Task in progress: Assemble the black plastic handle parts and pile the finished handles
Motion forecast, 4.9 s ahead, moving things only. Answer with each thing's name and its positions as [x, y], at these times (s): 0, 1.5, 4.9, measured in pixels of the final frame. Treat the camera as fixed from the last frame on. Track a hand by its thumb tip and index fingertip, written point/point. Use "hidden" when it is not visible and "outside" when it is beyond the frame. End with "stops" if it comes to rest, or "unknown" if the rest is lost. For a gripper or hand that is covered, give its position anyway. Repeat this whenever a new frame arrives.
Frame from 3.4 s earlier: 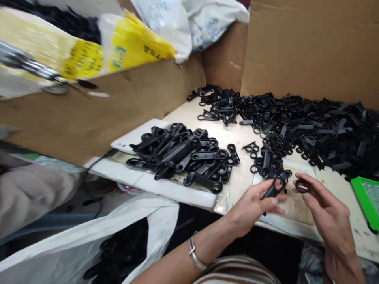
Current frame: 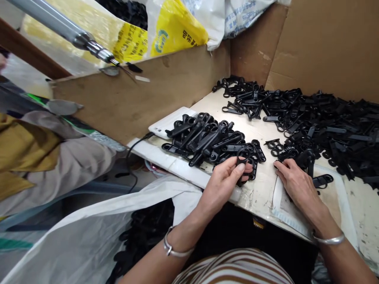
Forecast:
black plastic handle: [242, 167] [273, 178] hidden
left hand: [249, 163]/[248, 162] [281, 188]/[277, 164] [300, 205]/[304, 183]
right hand: [278, 171]/[275, 169] [282, 180]/[278, 171] [304, 205]/[293, 190]

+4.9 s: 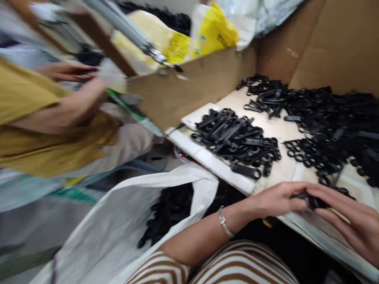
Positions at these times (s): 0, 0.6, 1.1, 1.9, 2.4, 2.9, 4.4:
black plastic handle: [305, 198] [301, 186] [307, 192] hidden hidden hidden hidden
small black plastic ring: [316, 202] [308, 181] [311, 190] hidden hidden hidden hidden
black plastic handle: hidden hidden hidden [332, 194] [332, 194] [333, 195] [321, 196]
small black plastic ring: hidden hidden hidden hidden [328, 153] [358, 230] [330, 193]
left hand: [318, 210]/[325, 188] [308, 198]/[313, 173] [310, 203]/[318, 185] [262, 143]/[269, 131] [280, 158]/[287, 150] [312, 201]/[312, 208] [321, 213]/[338, 189]
right hand: [323, 212]/[312, 193] [310, 188]/[308, 178] [317, 199]/[312, 185] [320, 149]/[314, 150] [330, 159]/[325, 155] [357, 233]/[350, 219] [331, 205]/[330, 186]

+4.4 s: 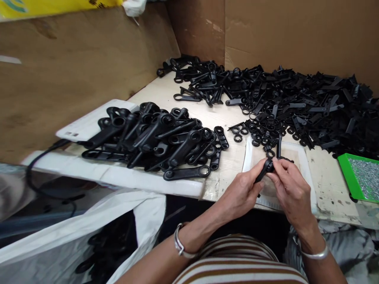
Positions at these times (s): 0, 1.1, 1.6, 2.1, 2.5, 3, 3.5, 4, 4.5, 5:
black plastic handle: hidden [282, 167] [293, 163] [227, 164] [226, 166] [242, 172] [244, 175] [246, 177] [256, 183] hidden
small black plastic ring: hidden hidden hidden [237, 138] [255, 164] [276, 184] [261, 172] [251, 172] [259, 182] hidden
black plastic handle: [273, 169] [273, 169] [273, 169] [273, 169] [273, 169] [273, 169] [273, 169] [273, 169] [273, 169] [286, 164]
left hand: [265, 185]/[275, 159] [220, 154]/[231, 151] [243, 166]/[248, 151] [234, 166]/[235, 150] [237, 172]/[231, 147] [252, 179]/[252, 159] [254, 176]/[259, 165] [251, 188]/[257, 166] [252, 187]/[260, 174] [227, 156]/[240, 147]
right hand: [272, 175]/[268, 159] [282, 168]/[278, 163] [288, 163]/[289, 151] [241, 142]/[238, 138] [257, 162]/[251, 165] [281, 188]/[273, 178] [263, 178]/[262, 168] [253, 177]/[248, 169] [262, 180]/[253, 182] [287, 170]/[284, 168]

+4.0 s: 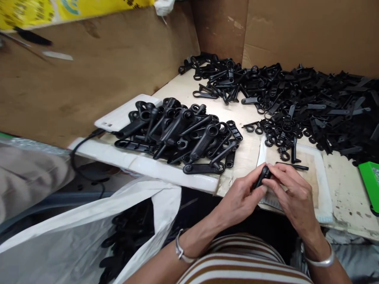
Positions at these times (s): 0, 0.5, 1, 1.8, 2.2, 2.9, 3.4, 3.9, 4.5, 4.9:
black plastic handle: [262, 177] [271, 185] hidden hidden hidden hidden hidden hidden hidden hidden
small black plastic ring: [266, 172] [274, 183] hidden hidden hidden hidden hidden hidden hidden hidden
black plastic handle: [294, 166] [294, 166] [304, 167] [262, 176] [262, 174] [269, 178] [266, 165] [236, 168] stops
small black plastic ring: hidden hidden hidden [286, 156] [288, 170] [271, 177] hidden hidden hidden hidden
black plastic handle: [294, 151] [294, 151] [294, 151] [294, 151] [294, 151] [294, 151] [294, 151] [294, 151] [293, 161] [291, 164]
small black plastic ring: hidden hidden hidden hidden hidden hidden hidden [324, 160] [319, 171] [304, 167]
left hand: [266, 189]/[273, 167] [267, 188]/[275, 175] [243, 154]/[256, 147] [273, 185]/[278, 169] [272, 184]/[270, 156] [272, 186]/[277, 169] [260, 173]/[266, 160] [271, 162]/[275, 164] [299, 172]/[302, 158] [297, 173]/[297, 174]
right hand: [269, 178]/[264, 169] [277, 182]/[267, 182] [302, 174]/[299, 172] [283, 160]/[283, 153] [287, 177]/[284, 167] [276, 182]/[270, 172] [277, 161]/[274, 158] [316, 159]/[314, 154] [317, 175]/[314, 165] [300, 173]/[302, 162]

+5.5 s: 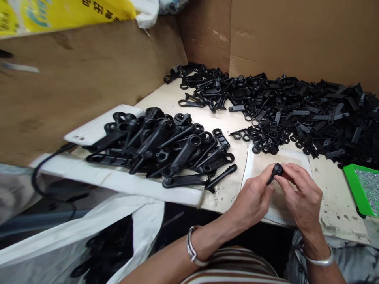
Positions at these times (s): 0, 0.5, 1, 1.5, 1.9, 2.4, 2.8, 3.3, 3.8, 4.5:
black plastic handle: [274, 174] [274, 185] [254, 172] [239, 168] [229, 166] [229, 166] [229, 166] [229, 166] [229, 166] hidden
small black plastic ring: [278, 170] [279, 183] [261, 172] [247, 163] [237, 158] [237, 158] [237, 158] [237, 158] [237, 158] hidden
black plastic handle: hidden hidden hidden [284, 128] [274, 172] [259, 171] [258, 174] [260, 174] [261, 175] [231, 159]
small black plastic ring: hidden hidden hidden hidden hidden [283, 142] [283, 166] [266, 166] [267, 172] hidden
left hand: [275, 187]/[284, 168] [273, 195]/[281, 176] [251, 179]/[260, 166] [234, 161]/[240, 153] [271, 177]/[277, 166] [268, 178]/[269, 166] [267, 179]/[268, 164] [272, 182]/[276, 160] [267, 181]/[274, 170] [237, 172]/[247, 162]
right hand: [279, 175]/[277, 165] [276, 189]/[271, 173] [268, 161]/[265, 160] [286, 129]/[283, 128] [287, 167]/[278, 167] [286, 142]/[281, 141] [283, 169]/[276, 166] [267, 170]/[263, 161] [272, 176]/[265, 166] [263, 126]/[261, 126]

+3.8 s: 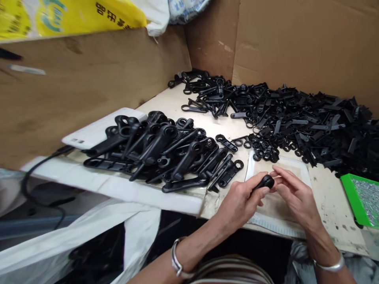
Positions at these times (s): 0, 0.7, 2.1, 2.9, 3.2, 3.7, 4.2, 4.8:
black plastic handle: [264, 184] [233, 167] hidden hidden hidden hidden hidden hidden
black plastic handle: hidden [261, 132] [259, 175] [262, 178] [263, 178] [263, 181] [265, 181] [269, 184]
small black plastic ring: hidden hidden [289, 166] [283, 175] [270, 171] [268, 175] [270, 174] [274, 181]
left hand: [270, 190]/[276, 179] [239, 180]/[249, 170] [269, 176]/[268, 169] [270, 182]/[268, 164] [274, 186]/[276, 164] [269, 189]/[273, 170] [268, 191]/[270, 171] [267, 192]/[276, 174]
right hand: [274, 186]/[267, 175] [264, 134]/[262, 135] [291, 165]/[288, 169] [280, 180]/[276, 170] [267, 176]/[268, 167] [264, 179]/[263, 171] [268, 178]/[269, 171] [271, 185]/[267, 175]

